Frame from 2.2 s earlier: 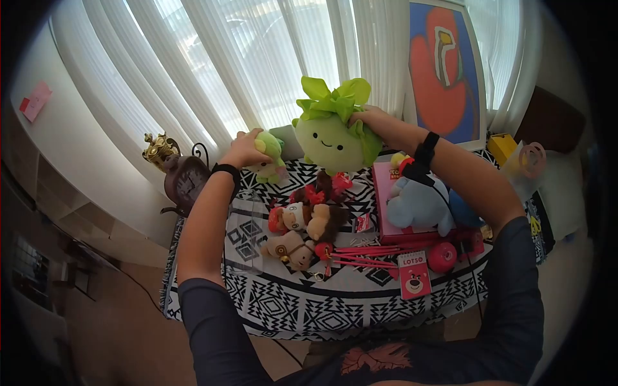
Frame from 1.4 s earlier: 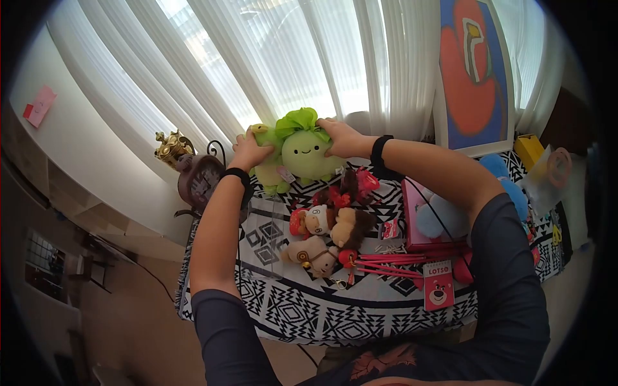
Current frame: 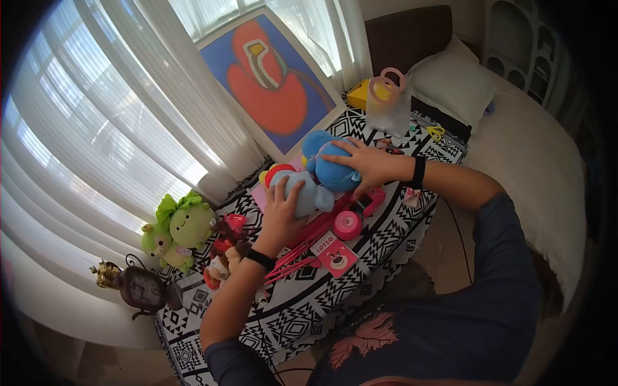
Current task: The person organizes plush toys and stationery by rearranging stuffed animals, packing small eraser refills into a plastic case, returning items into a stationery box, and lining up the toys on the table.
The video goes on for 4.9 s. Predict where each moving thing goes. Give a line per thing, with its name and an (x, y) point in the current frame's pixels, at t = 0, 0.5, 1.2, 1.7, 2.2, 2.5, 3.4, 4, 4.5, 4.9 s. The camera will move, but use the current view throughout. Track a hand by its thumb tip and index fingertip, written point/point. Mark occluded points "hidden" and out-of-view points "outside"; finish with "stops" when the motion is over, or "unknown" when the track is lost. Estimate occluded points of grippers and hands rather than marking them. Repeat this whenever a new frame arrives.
light blue plush with red pants: (297, 192) (274, 187) (214, 172) (220, 188) (215, 191) stops
blue penguin plush: (331, 162) (324, 143) (309, 159) (307, 157) (302, 156) (298, 158) (242, 163) stops
left hand: (307, 217)/(303, 181) (263, 186)/(260, 169) (204, 171)/(183, 161) (215, 194)/(194, 169) (254, 232)/(258, 243) (257, 243)/(262, 257) (258, 248)/(264, 259) (257, 247)/(264, 256) (275, 243)/(283, 249) (284, 246)/(288, 250)
right hand: (359, 197)/(326, 157) (338, 149)/(323, 120) (323, 171)/(300, 128) (321, 170)/(298, 130) (310, 168)/(287, 128) (305, 169)/(285, 132) (243, 168)/(230, 140) (252, 162)/(231, 135) (342, 192)/(330, 176) (370, 197)/(364, 181)

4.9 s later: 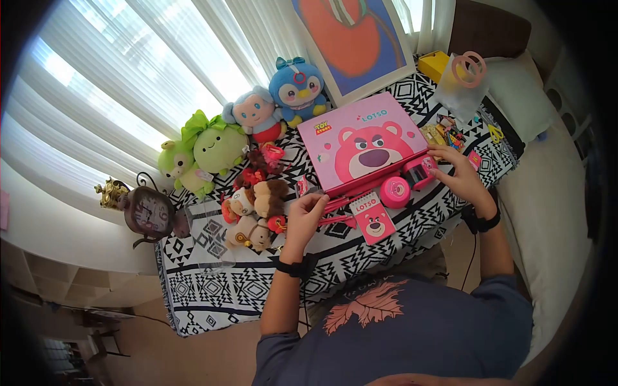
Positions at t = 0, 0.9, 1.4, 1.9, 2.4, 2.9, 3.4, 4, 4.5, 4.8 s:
beige horse plush keychain: (250, 234) (250, 234) (250, 234) (250, 234) (250, 234) (250, 234) (256, 239) (245, 242) (234, 239) (225, 247)
brown-maned tan horse plush with red hat: (269, 198) (269, 198) (269, 198) (282, 188) (280, 194) (281, 195) (275, 195) (267, 180) (253, 171) (236, 180)
left hand: (325, 197)/(327, 202) (273, 217)/(251, 204) (267, 245)/(256, 222) (245, 236)/(226, 222) (229, 246)/(206, 226) (254, 253)/(241, 217) (257, 251)/(239, 226) (247, 245)/(243, 231) (223, 245)/(227, 225) (219, 258)/(220, 234)
right hand: (432, 174)/(430, 155) (310, 237)/(288, 217) (276, 230)/(255, 219) (275, 213)/(264, 203) (286, 224)/(267, 214) (291, 224)/(271, 215) (280, 217)/(260, 213) (281, 203)/(256, 198) (265, 192)/(243, 180) (259, 198)/(237, 173)

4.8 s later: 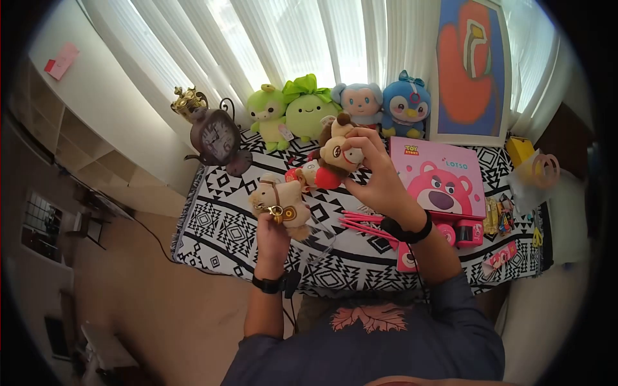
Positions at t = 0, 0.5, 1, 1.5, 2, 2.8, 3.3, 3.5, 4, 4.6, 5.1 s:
beige horse plush keychain: (281, 205) (276, 214) (291, 226) (307, 235) (323, 236) (315, 259) stops
brown-maned tan horse plush with red hat: (340, 152) (324, 182) (334, 177) (331, 179) (311, 202) (301, 237) (299, 233) (318, 236) stops
white and orange horse plush: (305, 175) (305, 175) (305, 175) (305, 175) (305, 175) (305, 175) (305, 175) (305, 175) (323, 170) (284, 212) (288, 214)
left hand: (271, 211)/(282, 191) (278, 216)/(265, 201) (304, 219)/(274, 200) (310, 236)/(284, 230) (329, 242)/(309, 235) (319, 276)/(305, 251) (320, 269)/(293, 232) (299, 226)/(284, 197) (328, 181)/(322, 151) (286, 225)/(281, 200) (286, 229)/(285, 205)
right hand: (347, 178)/(343, 147) (329, 201)/(337, 175) (342, 195)/(341, 162) (338, 198)/(337, 166) (328, 211)/(319, 178) (317, 240)/(297, 231) (312, 233)/(300, 214) (324, 216)/(315, 195) (367, 194)/(365, 180) (358, 188)/(351, 178) (332, 171)/(331, 157)

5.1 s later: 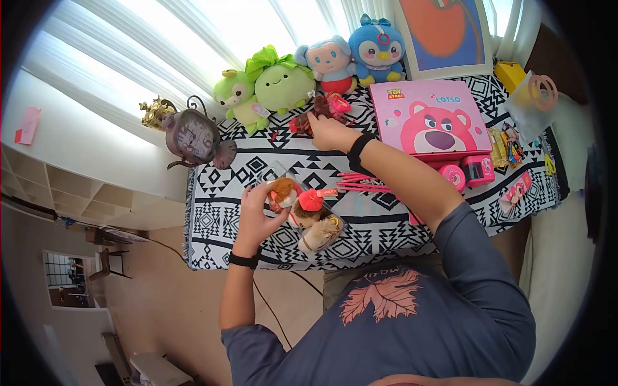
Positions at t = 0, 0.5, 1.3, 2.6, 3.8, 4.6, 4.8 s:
white and orange horse plush: (282, 193) (294, 192) (298, 188) stops
small red horse plush with brown mane: (303, 124) (294, 123) (279, 143) (269, 168) (271, 173) (277, 172) (277, 172)
small pink horse plush with brown mane: (333, 106) (333, 106) (333, 106) (329, 139) (289, 161) stops
left hand: (283, 208)/(275, 184) (297, 224)/(284, 177) (281, 171)/(252, 138) (280, 175)/(264, 157) (278, 180)/(273, 168) (273, 189)/(250, 172) (281, 213)/(272, 201)
right hand: (318, 136)/(314, 122) (310, 129)/(305, 116) (300, 147)/(285, 132) (336, 144)/(328, 129) (298, 167)/(278, 149) (304, 166)/(287, 152) (341, 189)/(330, 172)

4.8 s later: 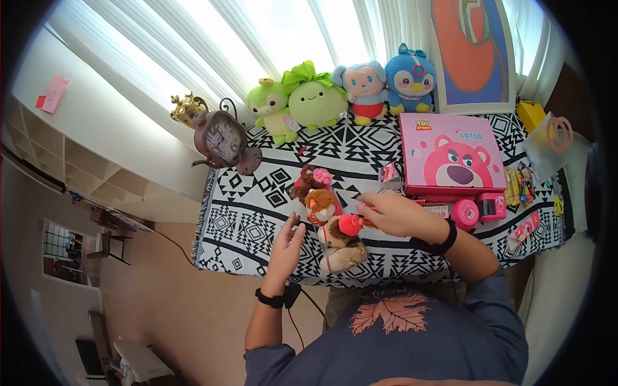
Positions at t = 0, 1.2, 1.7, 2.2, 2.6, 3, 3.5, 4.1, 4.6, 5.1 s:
beige horse plush keychain: (343, 257) (321, 218) (312, 195) stops
brown-maned tan horse plush with red hat: (341, 230) (328, 193) (322, 172) stops
white and orange horse plush: (322, 206) (323, 164) (316, 148) stops
small red horse plush with brown mane: (303, 187) (318, 145) (310, 131) stops
small pink horse plush with brown mane: (318, 178) (335, 142) (326, 130) stops
clear plastic tray: (326, 223) (322, 194) (316, 174) stops
translucent gift bag with pink ring handles: (547, 147) (547, 147) (547, 147) (547, 147) (547, 147) (547, 146) (473, 148) (415, 202) (401, 230) (426, 196)
yellow patterned box: (511, 186) (511, 186) (511, 186) (511, 186) (511, 186) (511, 186) (511, 186) (511, 186) (510, 179) (541, 206)
left hand: (301, 227)/(293, 214) (346, 230)/(298, 198) (336, 209)/(285, 180) (419, 198)/(400, 166) (418, 187)/(406, 167) (424, 197)/(430, 198) (393, 178)/(423, 170) (365, 175)/(398, 166) (366, 176)/(403, 172) (369, 177)/(402, 171)
right hand: (364, 211)/(355, 194) (347, 250)/(340, 208) (398, 245)/(386, 230) (508, 208)/(512, 193) (508, 207)/(514, 190) (557, 153)/(562, 141) (508, 192)/(509, 180) (519, 200)/(523, 168) (516, 204)/(506, 162) (532, 270)/(536, 147)

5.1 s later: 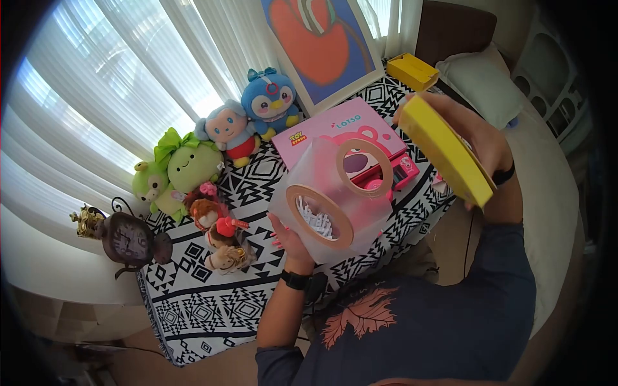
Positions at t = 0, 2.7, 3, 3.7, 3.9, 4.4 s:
translucent gift bag with pink ring handles: (330, 200) hidden (325, 197) (320, 203) (325, 212) (277, 239)
yellow patterned box: (444, 152) hidden (307, 215) (303, 229) (301, 232) (297, 242)
colorful patterned box: hidden (405, 117) (397, 128) (321, 215) (316, 224) (309, 233)
right hand: (470, 210)/(411, 100) (422, 97)/(395, 98) (403, 105)/(375, 79) (326, 200)/(306, 183) (410, 132)/(385, 117) (416, 141)/(416, 128)

